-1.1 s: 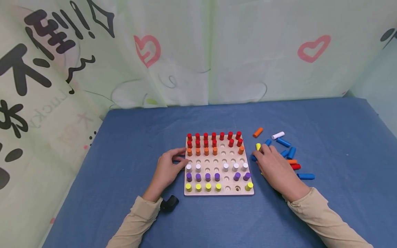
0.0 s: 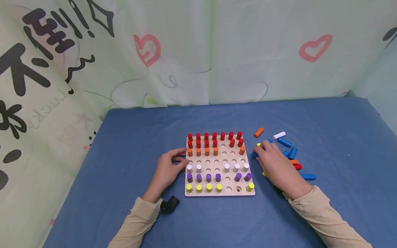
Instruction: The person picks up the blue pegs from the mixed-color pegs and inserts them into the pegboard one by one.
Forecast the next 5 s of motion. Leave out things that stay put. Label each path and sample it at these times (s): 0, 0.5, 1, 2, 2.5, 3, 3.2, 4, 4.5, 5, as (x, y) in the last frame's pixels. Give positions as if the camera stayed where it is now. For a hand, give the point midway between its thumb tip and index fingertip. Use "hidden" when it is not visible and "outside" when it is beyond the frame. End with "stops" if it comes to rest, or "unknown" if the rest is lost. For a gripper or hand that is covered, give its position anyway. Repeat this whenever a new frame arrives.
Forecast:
blue peg: (255, 155) (255, 151) (254, 149) (248, 147) (244, 147) (237, 147) (235, 147) (225, 147) (219, 146) (211, 149)
right hand: (259, 157) (259, 153) (256, 152) (249, 150) (246, 149) (241, 148) (239, 148) (229, 147) (223, 148) (215, 150)

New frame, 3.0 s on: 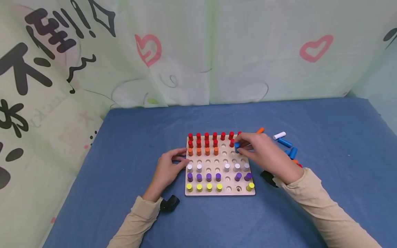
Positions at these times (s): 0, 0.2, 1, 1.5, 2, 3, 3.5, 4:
blue peg: (238, 147) (235, 147) (225, 147) (219, 146) (211, 148) (199, 152) (195, 153) (192, 156)
right hand: (241, 148) (239, 148) (229, 147) (223, 148) (215, 150) (204, 154) (200, 153) (196, 157)

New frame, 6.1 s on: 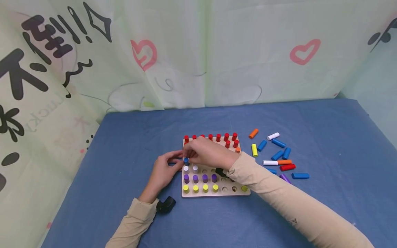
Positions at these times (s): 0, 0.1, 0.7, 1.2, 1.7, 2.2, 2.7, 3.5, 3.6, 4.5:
right hand: (192, 160) (193, 160) (200, 158) (211, 156) (217, 156) (225, 152) (235, 150) (248, 148) (249, 148) (258, 147)

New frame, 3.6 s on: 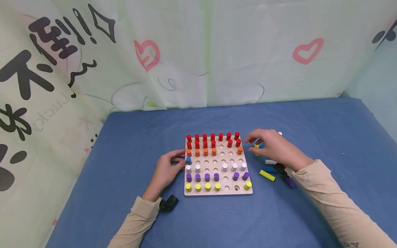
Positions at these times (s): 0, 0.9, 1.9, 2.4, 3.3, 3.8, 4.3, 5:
blue peg: (262, 146) (262, 146) (264, 146) (263, 147) (260, 143) (254, 140) (251, 138) (243, 137)
right hand: (251, 148) (261, 147) (265, 148) (266, 147) (262, 144) (258, 141) (254, 140) (246, 139)

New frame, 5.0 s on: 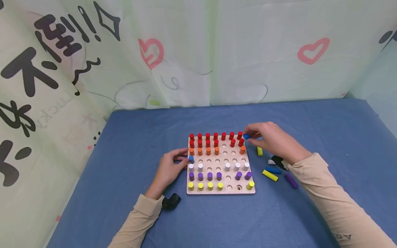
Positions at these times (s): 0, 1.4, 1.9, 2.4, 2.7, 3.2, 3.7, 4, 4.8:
blue peg: (247, 136) (230, 140) (222, 142) (216, 145) (213, 147) (208, 150) (205, 151) (203, 152) (200, 157)
right hand: (249, 139) (233, 144) (226, 144) (220, 147) (217, 149) (212, 152) (208, 154) (206, 155) (204, 160)

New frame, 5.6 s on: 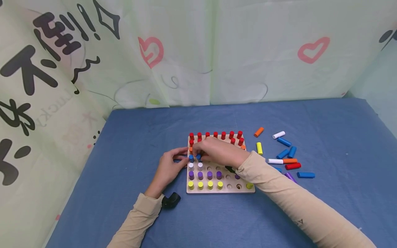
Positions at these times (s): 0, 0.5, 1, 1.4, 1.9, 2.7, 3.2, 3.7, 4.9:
right hand: (202, 159) (203, 158) (204, 158) (208, 157) (217, 154) (236, 151) (247, 152) (254, 154) (269, 165)

